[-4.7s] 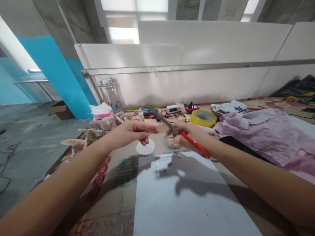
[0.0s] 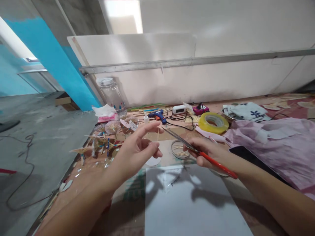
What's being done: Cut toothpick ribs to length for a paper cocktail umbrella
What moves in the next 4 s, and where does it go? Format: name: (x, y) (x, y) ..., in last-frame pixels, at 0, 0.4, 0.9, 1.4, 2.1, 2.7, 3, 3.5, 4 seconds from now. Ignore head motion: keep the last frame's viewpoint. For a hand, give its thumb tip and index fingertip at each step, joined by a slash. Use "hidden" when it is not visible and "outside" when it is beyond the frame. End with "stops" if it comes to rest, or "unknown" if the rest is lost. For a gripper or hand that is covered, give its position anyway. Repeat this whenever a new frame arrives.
scissors with red and yellow handles: (191, 148) (188, 151) (184, 161) (184, 161) (185, 162) (185, 164) (185, 163) (184, 162) (182, 161)
thin wooden toothpick: (158, 135) (151, 132) (164, 147) (166, 150) (168, 150) stops
left hand: (159, 142)/(161, 124) (156, 137)/(158, 126) (166, 151)/(169, 139) (169, 156)/(173, 142) (169, 157)/(174, 143) (168, 160)/(174, 146) (168, 159)/(173, 144) (169, 161)/(174, 145) (169, 157)/(175, 146)
right hand: (191, 163)/(185, 152) (184, 165)/(181, 154) (183, 180)/(179, 168) (186, 178)/(177, 168) (188, 179)/(177, 169) (190, 182)/(177, 172) (189, 182)/(176, 169) (184, 178)/(173, 166) (181, 182)/(168, 156)

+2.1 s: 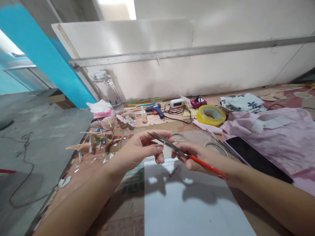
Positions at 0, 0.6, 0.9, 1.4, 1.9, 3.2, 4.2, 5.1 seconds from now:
scissors with red and yellow handles: (182, 153) (182, 155) (182, 154) (181, 154) (179, 153) (181, 153) (201, 118) (204, 118)
left hand: (166, 149)/(170, 136) (165, 152)/(171, 138) (165, 151)/(170, 136) (166, 153)/(171, 137) (166, 149)/(172, 138) (169, 150)/(175, 140) (173, 148)/(180, 145) (180, 138)/(180, 141)
right hand: (184, 169)/(174, 161) (186, 172)/(174, 164) (186, 172)/(173, 161) (181, 169)/(171, 158) (179, 173)/(166, 149) (175, 169)/(165, 155) (194, 116)/(194, 120) (197, 113)/(196, 121)

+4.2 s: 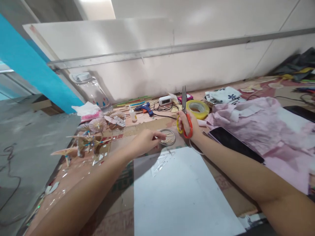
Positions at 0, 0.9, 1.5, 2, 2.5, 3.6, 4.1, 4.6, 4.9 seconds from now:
scissors with red and yellow handles: (185, 113) (188, 112) (183, 112) (182, 111) (180, 113) hidden (181, 107) (184, 134) (185, 150)
left hand: (160, 142)/(167, 140) (167, 133)/(168, 136) (165, 135)/(164, 139) (164, 134)/(164, 137) (163, 133)/(165, 135) (175, 133)/(179, 133) (164, 132)/(168, 124) (153, 146)/(154, 129) (151, 144)/(153, 132)

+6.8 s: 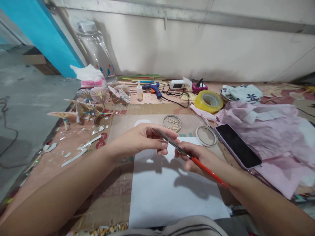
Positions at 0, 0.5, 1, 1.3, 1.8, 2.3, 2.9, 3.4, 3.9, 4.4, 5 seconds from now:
scissors with red and yellow handles: (185, 153) (186, 155) (188, 156) (185, 155) (191, 133) (196, 112) (195, 111) (195, 111) (195, 109) (195, 109) (184, 111)
left hand: (169, 148)/(177, 138) (171, 150)/(177, 140) (176, 152)/(183, 146) (173, 153)/(180, 142) (158, 130)/(164, 127) (172, 119)/(179, 118) (168, 121)/(167, 124) (172, 121)/(171, 124) (186, 123)/(186, 116) (165, 110)/(163, 120) (158, 112)/(164, 102)
right hand: (182, 168)/(175, 159) (178, 171)/(171, 158) (178, 175)/(171, 158) (175, 171)/(172, 159) (188, 138)/(179, 136) (201, 105)/(187, 110) (198, 106)/(187, 111) (199, 105)/(187, 111) (199, 105)/(187, 110) (200, 107)/(185, 110) (200, 113)/(165, 115)

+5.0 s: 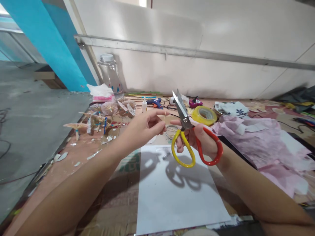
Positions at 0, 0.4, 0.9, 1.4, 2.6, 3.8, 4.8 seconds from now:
scissors with red and yellow handles: (186, 123) (185, 126) (185, 127) hidden (182, 138) (181, 142) (180, 144)
thin wooden toothpick: (165, 118) (163, 117) (162, 111) (160, 110) (164, 119) (166, 129) (166, 132)
left hand: (166, 124)/(169, 116) (163, 123)/(167, 109) (163, 118)/(162, 100) (162, 117)/(163, 101) (166, 127)/(169, 109) (167, 134)/(175, 124) (168, 138)/(178, 127)
right hand: (198, 125)/(170, 126) (183, 136)/(172, 128) (197, 130)/(170, 128) unknown

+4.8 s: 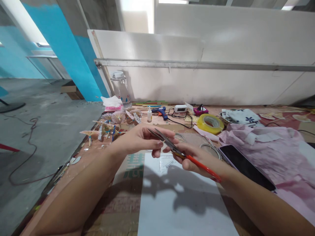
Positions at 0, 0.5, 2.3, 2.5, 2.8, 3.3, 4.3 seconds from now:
scissors with red and yellow handles: (179, 152) (179, 151) hidden (191, 130) (195, 124) (198, 124) (198, 124)
left hand: (166, 146)/(175, 135) (166, 143)/(176, 134) (163, 148)/(173, 138) (162, 138)/(167, 133) (166, 149)/(172, 145) (180, 144)/(183, 142) (173, 138)/(172, 141)

